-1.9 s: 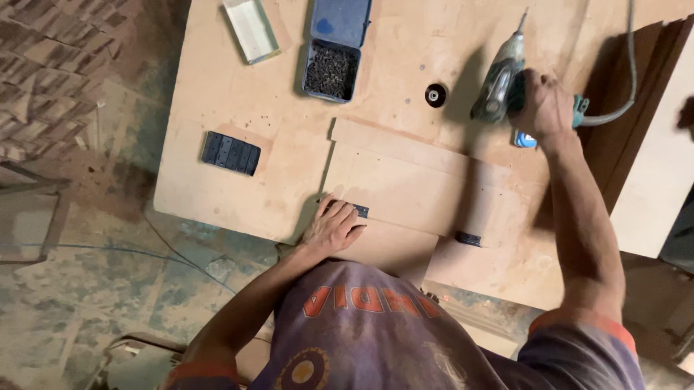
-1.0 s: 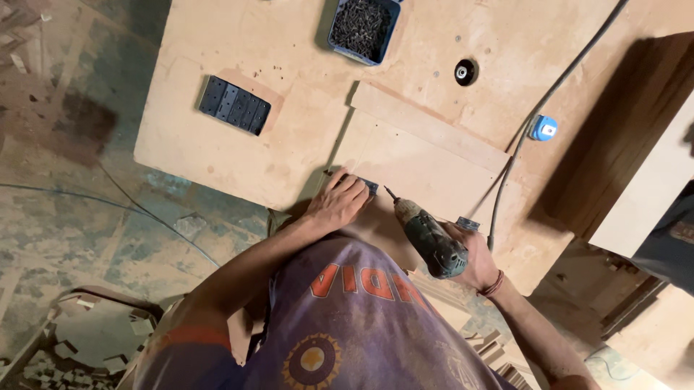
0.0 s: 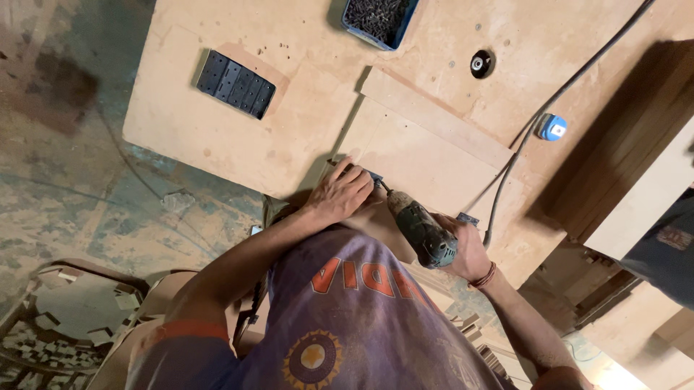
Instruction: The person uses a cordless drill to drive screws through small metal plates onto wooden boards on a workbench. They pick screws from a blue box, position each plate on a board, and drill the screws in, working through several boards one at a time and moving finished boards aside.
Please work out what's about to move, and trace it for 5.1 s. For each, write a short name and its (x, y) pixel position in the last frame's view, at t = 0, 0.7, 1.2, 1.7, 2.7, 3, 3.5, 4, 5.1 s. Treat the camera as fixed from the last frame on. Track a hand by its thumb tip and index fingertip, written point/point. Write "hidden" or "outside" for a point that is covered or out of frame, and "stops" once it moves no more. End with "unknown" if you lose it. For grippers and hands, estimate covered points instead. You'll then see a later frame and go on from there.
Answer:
green corded drill: (423, 232) (425, 232) (424, 233) (423, 234) (415, 229) (413, 231) (413, 227) (410, 226) (464, 227)
left hand: (367, 193)/(368, 181) (373, 196)/(368, 182) (371, 194)/(368, 181) (373, 194)/(369, 181) (373, 201)/(369, 189) (373, 200)/(369, 190) (371, 200)/(371, 189) (370, 201)/(369, 189) (381, 75)/(393, 53)
right hand: (425, 258)/(437, 213) (431, 262)/(444, 214) (428, 263)/(439, 215) (427, 267)/(440, 216) (425, 252)/(427, 211) (430, 249)/(430, 204) (423, 246)/(426, 212) (422, 244)/(422, 211) (456, 247)/(467, 218)

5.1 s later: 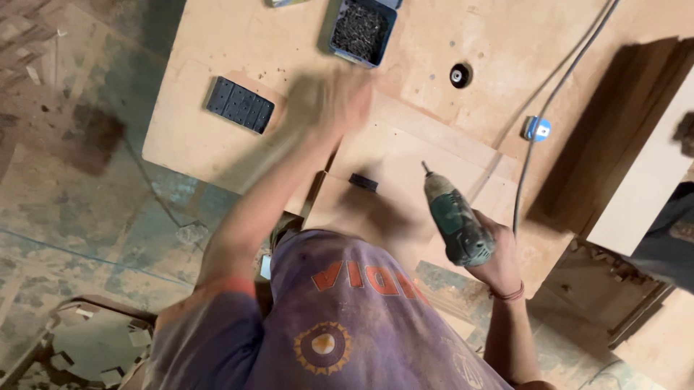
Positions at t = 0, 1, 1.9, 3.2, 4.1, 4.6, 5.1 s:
green corded drill: (457, 222) (432, 230) (420, 243) (405, 231) (407, 228) (405, 224) (401, 222)
small black screw: hidden hidden (374, 177) (372, 193) hidden hidden hidden
left hand: (368, 89)/(377, 70) (364, 106)/(363, 93) (373, 166)/(373, 171) (348, 199)/(359, 185) (363, 208)/(359, 187) stops
right hand: (451, 242)/(459, 213) (426, 243)/(432, 225) (415, 260)/(420, 230) (404, 249)/(406, 221) (427, 240)/(422, 205) (424, 236)/(420, 203) (415, 229)/(413, 207)

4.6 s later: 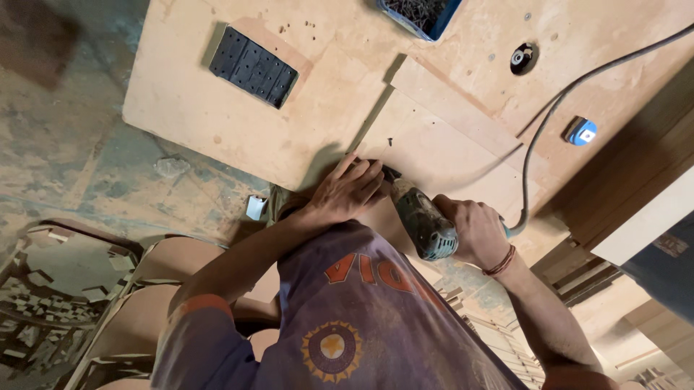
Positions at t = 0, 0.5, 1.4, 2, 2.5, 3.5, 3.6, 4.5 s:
green corded drill: (424, 221) (422, 221) (472, 218) (442, 234) (425, 241) (413, 233) (413, 233) (432, 246)
small black screw: (390, 141) (390, 141) hidden hidden (391, 156) hidden hidden hidden
left hand: (381, 197)/(380, 175) (382, 197)/(380, 178) (376, 143)/(392, 137) (369, 114)/(376, 109) (388, 149)/(392, 159) (379, 176)/(387, 179) (379, 176)/(387, 180) (372, 166)/(372, 166)
right hand: (442, 236)/(444, 201) (436, 231)/(437, 207) (465, 241)/(472, 213) (440, 246)/(447, 216) (428, 247)/(432, 223) (416, 246)/(418, 213) (416, 246)/(417, 212) (432, 260)/(436, 228)

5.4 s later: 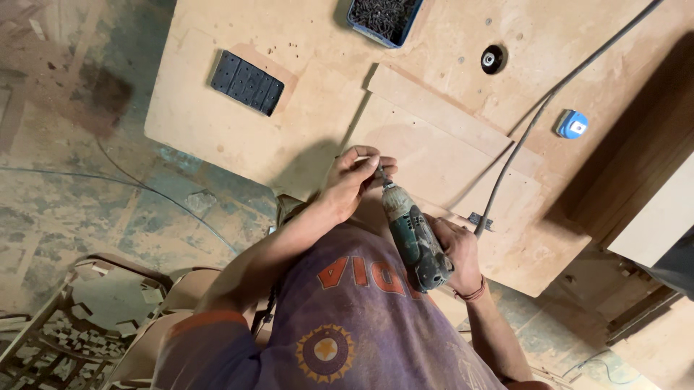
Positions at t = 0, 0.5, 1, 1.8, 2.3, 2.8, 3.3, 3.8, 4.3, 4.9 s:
green corded drill: (415, 238) (415, 244) (402, 235) (400, 227) (405, 230) (389, 201) (385, 196) stops
left hand: (374, 157)/(377, 155) (379, 171)/(384, 174) (369, 174)/(381, 181) (373, 176)/(382, 185) (373, 182)/(382, 189) (418, 262)/(428, 233) (415, 242)/(419, 226) (415, 237)/(417, 220) stops
right hand: (417, 247)/(420, 218) (416, 253)/(419, 224) (401, 250)/(407, 217) (396, 247)/(406, 211) (407, 250)/(418, 214) (412, 249)/(413, 211) (408, 243)/(407, 210) (409, 239)/(405, 203) stops

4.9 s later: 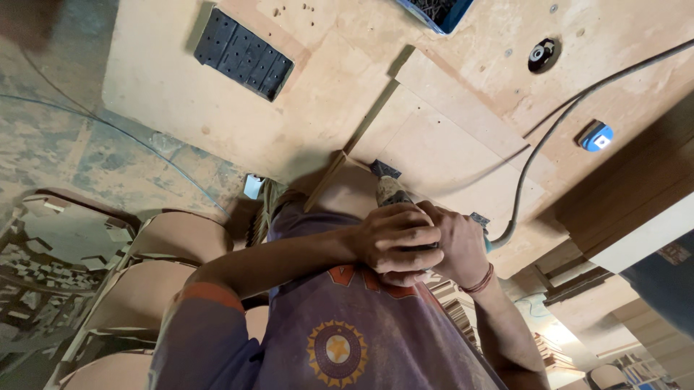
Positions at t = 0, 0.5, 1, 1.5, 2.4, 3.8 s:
green corded drill: (399, 207) (399, 206) (398, 210) (402, 215) (417, 219) (574, 67)
plain wooden board: (358, 194) (358, 194) (358, 194) (358, 194) (358, 194) (409, 221)
left hand: (429, 273)/(439, 255) (427, 275)/(438, 254) (424, 273)/(437, 255) (349, 171)/(347, 135) (349, 161)/(354, 132) (341, 180)/(336, 148)
right hand: (415, 244)/(414, 211) (414, 245)/(415, 213) (413, 242)/(412, 207) (407, 236)/(417, 205) (419, 247)/(426, 201) (405, 223)/(425, 223)

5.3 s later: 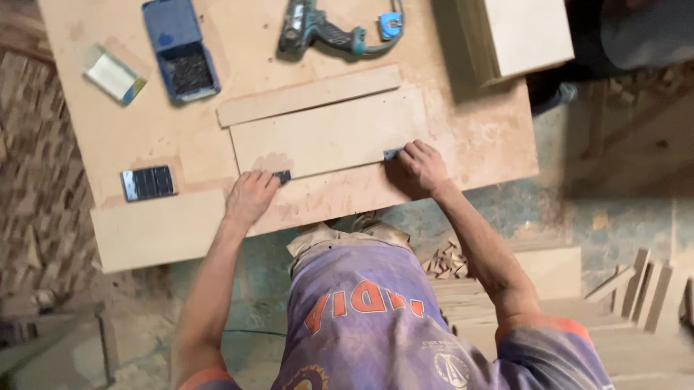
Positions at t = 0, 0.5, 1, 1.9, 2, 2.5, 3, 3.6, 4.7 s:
wooden board with black hinges: (329, 136) (397, 193) (388, 257) (395, 358) (380, 353) (390, 378) (393, 374) (389, 370) (388, 364)
left hand: (276, 187)/(273, 185) (330, 231)/(347, 225) (310, 279)/(337, 275) (393, 375)/(420, 387) (409, 375)/(431, 377) (413, 366)/(405, 348) (417, 386)/(415, 364) (414, 363)/(420, 336) (379, 309)/(374, 297)
right hand: (402, 164)/(402, 158) (418, 231)/(423, 236) (400, 279)/(400, 270) (387, 383)/(393, 369) (376, 378)/(382, 365) outside outside outside (330, 352)/(329, 354)

